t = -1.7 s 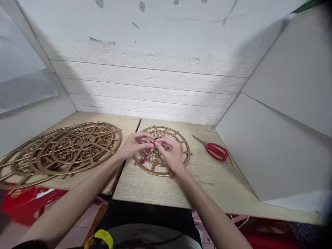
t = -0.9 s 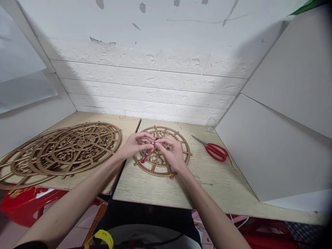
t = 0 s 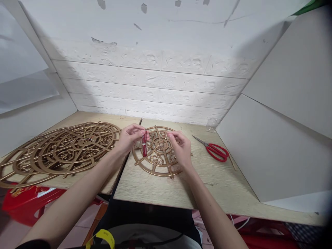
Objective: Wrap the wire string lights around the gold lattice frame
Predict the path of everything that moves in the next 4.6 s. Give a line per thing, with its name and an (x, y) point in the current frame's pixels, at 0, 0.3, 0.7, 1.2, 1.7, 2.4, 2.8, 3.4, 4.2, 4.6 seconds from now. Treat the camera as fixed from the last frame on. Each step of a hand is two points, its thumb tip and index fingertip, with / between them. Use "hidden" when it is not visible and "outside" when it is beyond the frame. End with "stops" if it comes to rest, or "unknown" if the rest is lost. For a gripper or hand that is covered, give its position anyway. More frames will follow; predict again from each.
red battery pack: (144, 144) (139, 137) stops
thin wire string lights: (156, 131) (152, 128) (150, 137) (150, 136) (153, 138) hidden hidden hidden hidden hidden
left hand: (147, 132)/(144, 130) (138, 124)/(134, 125) (136, 125)/(132, 125) stops
right hand: (170, 134)/(166, 134) (169, 136)/(165, 136) (158, 154)/(149, 157) (154, 152)/(151, 154) (163, 139)/(162, 139) (179, 130)/(179, 130) (194, 128)/(195, 127) (197, 126)/(197, 126) (203, 126)/(204, 127) (200, 126)/(200, 128)

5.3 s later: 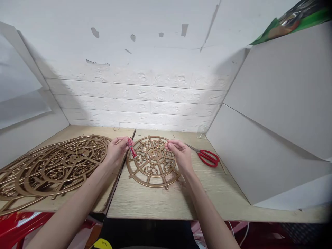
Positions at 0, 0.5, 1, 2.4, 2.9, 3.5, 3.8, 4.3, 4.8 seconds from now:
red battery pack: (132, 148) (134, 147) (143, 146) (140, 144) (142, 145) stops
left hand: (130, 138)/(125, 139) (132, 139)/(130, 141) (141, 140)/(140, 141) (134, 140)/(134, 140) (136, 139)/(133, 140) (136, 139)/(133, 141) stops
right hand: (168, 143)/(167, 141) (148, 153)/(147, 155) (148, 149)/(148, 150) (150, 148)/(146, 152) (148, 151)/(145, 155) (150, 150)/(147, 155) (150, 150)/(148, 155) (149, 150)/(147, 152) (147, 153)/(145, 152)

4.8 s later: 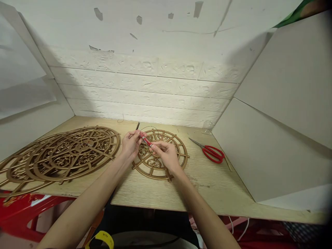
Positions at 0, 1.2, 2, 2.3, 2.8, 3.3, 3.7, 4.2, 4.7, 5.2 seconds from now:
left hand: (142, 130)/(137, 133) (141, 130)/(137, 133) (140, 132)/(139, 133) (141, 132)/(139, 134) (141, 132)/(139, 135) (143, 133)/(142, 134) (146, 132)/(144, 135) (146, 133)/(143, 134) stops

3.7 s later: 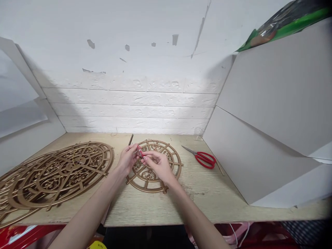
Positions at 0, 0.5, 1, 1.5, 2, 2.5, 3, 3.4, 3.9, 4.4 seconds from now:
left hand: (139, 144)/(137, 147) (139, 146)/(136, 146) (139, 145)/(136, 146) (141, 145)/(136, 148) (141, 145)/(137, 147) (140, 144)/(136, 147) (141, 145)/(138, 148) (140, 143)/(136, 146) (138, 143)/(133, 146) (133, 141)/(128, 143)
right hand: (143, 157)/(140, 153) (144, 157)/(140, 153) (142, 159)/(140, 154) (142, 160)/(140, 156) (141, 161)/(139, 157) (142, 160)/(139, 155) (142, 160)/(139, 156) (143, 160)/(140, 155) (144, 157)/(141, 153) (161, 144)/(160, 145)

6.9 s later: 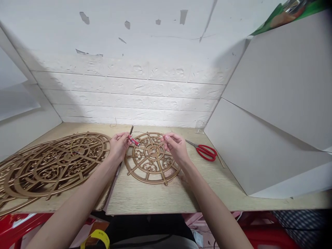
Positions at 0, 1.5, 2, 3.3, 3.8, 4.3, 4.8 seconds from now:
thin wire string lights: (148, 139) (142, 145) (143, 143) stops
right hand: (164, 136)/(163, 137) (147, 152)/(144, 153) (150, 148)/(149, 148) (151, 157)/(145, 159) (148, 158)/(145, 159) (148, 158)/(145, 159) (153, 156)/(148, 157)

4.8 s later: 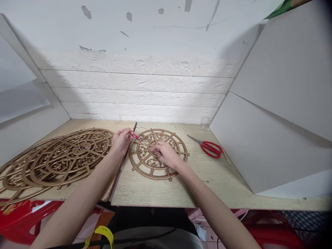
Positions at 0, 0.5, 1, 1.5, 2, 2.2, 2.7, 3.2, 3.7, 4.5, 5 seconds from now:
round gold lattice frame: (158, 154) (158, 154) (158, 154) (158, 154) (157, 153) (156, 155) (154, 164) (155, 163) (155, 162) (155, 154) (155, 154)
right hand: (156, 152)/(151, 153) (157, 150)/(153, 152) (157, 147)/(155, 148) (156, 149)/(153, 150) (156, 152)/(153, 153) (156, 153)/(152, 153) (153, 148)/(153, 151) (164, 137)/(161, 134) (150, 152)/(145, 151) (155, 139)/(155, 140) (143, 146)/(144, 149)

